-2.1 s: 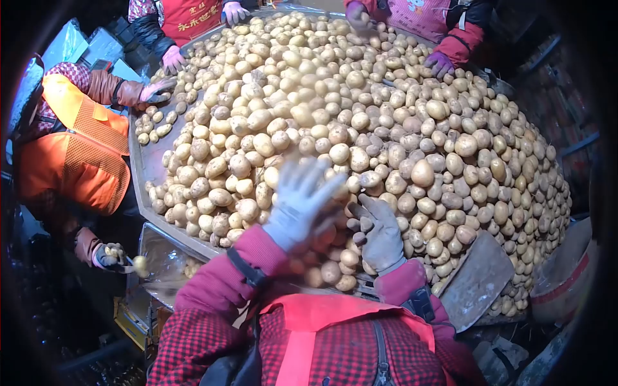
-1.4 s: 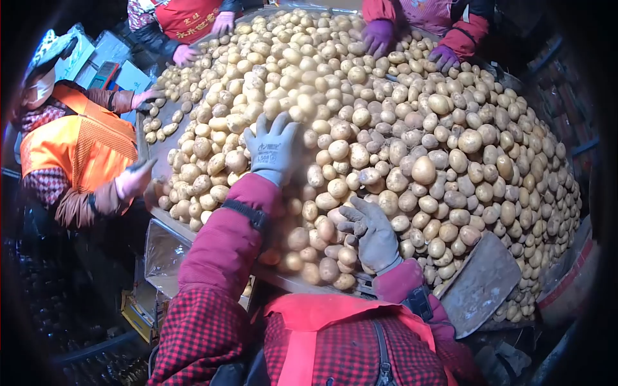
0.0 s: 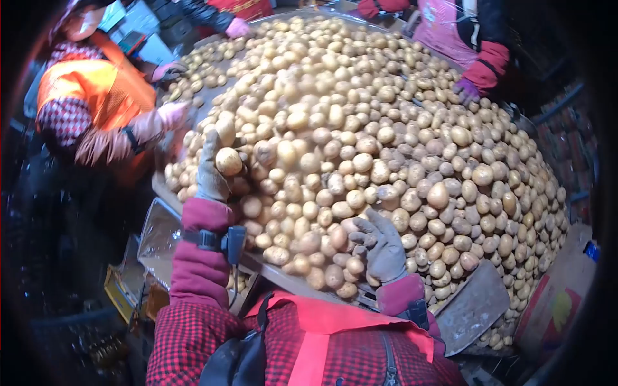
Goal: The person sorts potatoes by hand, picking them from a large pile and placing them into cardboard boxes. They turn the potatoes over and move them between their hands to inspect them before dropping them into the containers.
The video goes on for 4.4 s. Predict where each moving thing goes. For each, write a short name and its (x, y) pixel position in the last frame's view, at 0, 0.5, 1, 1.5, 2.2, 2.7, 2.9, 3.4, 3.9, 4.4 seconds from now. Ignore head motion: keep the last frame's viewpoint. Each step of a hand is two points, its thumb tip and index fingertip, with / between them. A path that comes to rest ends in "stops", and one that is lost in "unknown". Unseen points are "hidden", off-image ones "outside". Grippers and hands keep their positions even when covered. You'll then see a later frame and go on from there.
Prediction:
pair of yellow potatoes: (228, 150) (184, 261) hidden hidden hidden hidden hidden hidden hidden hidden
left hand: (209, 133)/(229, 128) (169, 256)/(173, 251) (220, 197)/(209, 176) (278, 147)/(274, 128) (356, 134)/(355, 124) (313, 150)/(319, 146) (325, 89)/(327, 85) (330, 86)/(330, 75) (335, 82)/(328, 73) (212, 173)/(236, 164)

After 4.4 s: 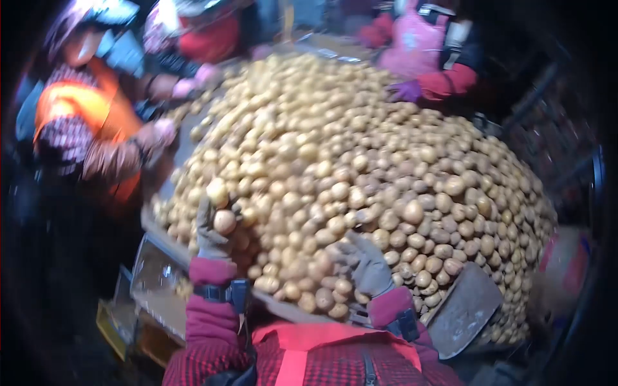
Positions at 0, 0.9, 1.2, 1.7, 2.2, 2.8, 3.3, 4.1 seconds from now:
oval yellow potato: (218, 193) (144, 313) (144, 347) hidden hidden hidden hidden hidden
left hand: (203, 209)/(225, 199) (143, 316)/(138, 310) (140, 346)/(140, 343) (148, 290)/(136, 282) (343, 208)/(351, 179) (337, 209)/(343, 199) (339, 209)/(350, 189) (190, 286)/(175, 273)
right hand: (362, 246)/(346, 234) (370, 240)/(354, 229) (367, 239)/(350, 228) (354, 254)/(348, 236) (376, 259)/(356, 248) (380, 252)/(360, 242) (380, 251)/(358, 242) (369, 261)/(356, 246)

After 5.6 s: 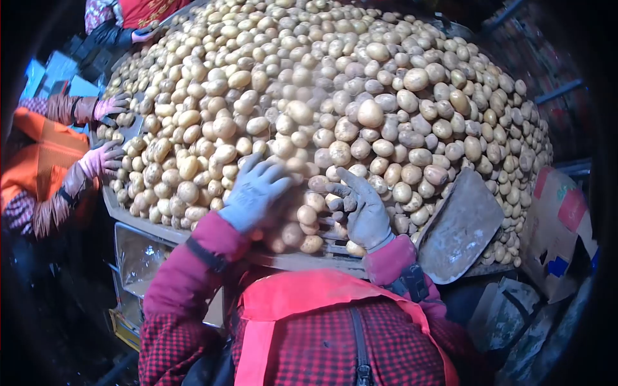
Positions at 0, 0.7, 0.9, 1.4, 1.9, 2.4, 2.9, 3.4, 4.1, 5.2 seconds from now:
large round potato: (370, 113) (370, 113) (370, 113) (370, 113) (370, 113) (370, 113) (370, 113) (320, 167) hidden (220, 220)
small yellow potato: hidden hidden hidden (352, 183) (350, 184) (353, 188) (350, 196) (353, 199) stops
left hand: (281, 197)/(291, 179) (289, 175)/(308, 157) (333, 177)/(344, 143) (319, 111)/(319, 94) (262, 182)/(269, 169) (302, 132)/(309, 111) (329, 187)/(347, 160) (295, 168)/(310, 153) (316, 182)/(322, 151) (173, 200)/(221, 182)
right hand: (358, 178)/(337, 168) (349, 174)/(321, 175) (353, 171)/(323, 176) (360, 168)/(332, 166) (359, 168)/(328, 166) (361, 167)/(331, 172) (354, 173)/(323, 167) (351, 177)/(326, 171) (347, 186)/(335, 167) (359, 173)/(333, 168)

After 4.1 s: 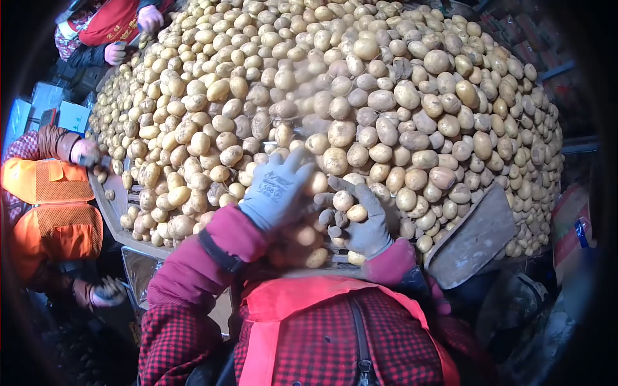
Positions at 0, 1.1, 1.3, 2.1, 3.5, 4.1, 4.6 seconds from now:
large round potato: hidden (209, 258) (196, 281) (159, 297) (156, 308) (147, 308) (148, 324)
large yellow potato: hidden (192, 225) (181, 249) hidden hidden hidden hidden
small yellow potato: (357, 213) (356, 212) (355, 213) (341, 214) (336, 205) stops
small pale potato: (343, 201) (343, 198) (342, 200) (328, 201) (322, 193) stops
left hand: (311, 198)/(315, 164) (166, 236)/(210, 212) (157, 259)/(190, 229) (184, 290)/(154, 284) (174, 302)/(149, 305) (160, 312)/(143, 296) (160, 321)/(141, 321)
right hand: (344, 202)/(330, 181) (356, 185)/(328, 179) (352, 188)/(330, 181) (324, 212)/(320, 179) (319, 208)/(322, 165) (317, 209)/(320, 168) (313, 211)/(315, 170)

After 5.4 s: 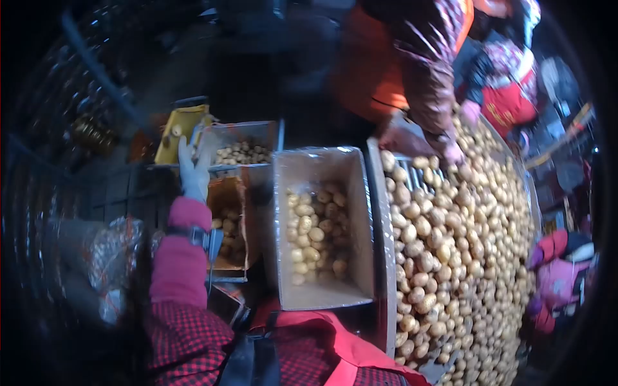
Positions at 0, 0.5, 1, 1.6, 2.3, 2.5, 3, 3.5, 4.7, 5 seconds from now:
left hand: (202, 151)/(182, 137) (419, 259)/(434, 235) (442, 314)/(459, 311) (457, 325)/(468, 326) (462, 324)/(465, 320) (461, 324)/(463, 318) (466, 295)/(471, 293) (473, 313)/(481, 307) (479, 280)/(481, 276) (485, 265)/(488, 265)
right hand: (436, 338)/(457, 332) (445, 353)/(455, 342) (459, 357)/(456, 338) (459, 357)/(458, 341) (443, 353)/(453, 339) (435, 351)/(448, 338) (443, 352)/(451, 338) (442, 357)/(455, 341) (443, 355)/(448, 341) (448, 353)/(449, 339)

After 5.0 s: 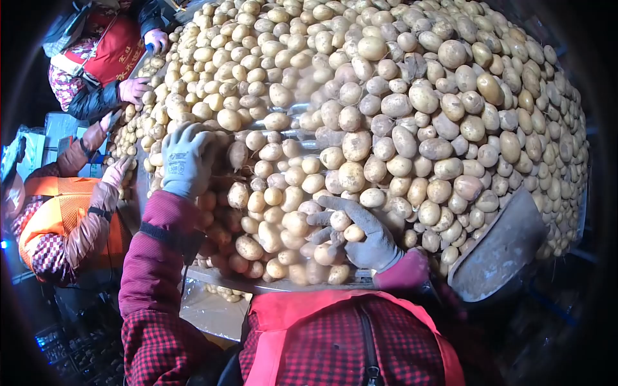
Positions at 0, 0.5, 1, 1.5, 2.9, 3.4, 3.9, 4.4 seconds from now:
left hand: (211, 145)/(212, 137) (289, 143)/(282, 108) (280, 176)/(274, 164) (221, 174)/(218, 166) (297, 128)/(291, 117) (296, 198)/(300, 177) (299, 181)/(297, 172) (299, 170)/(304, 154)
right hand: (340, 220)/(322, 204) (339, 220)/(318, 205) (329, 242)/(323, 206) (343, 219)/(322, 205) (329, 244)/(327, 202) (362, 199)/(327, 207) (340, 227)/(325, 207) (334, 243)/(325, 206)

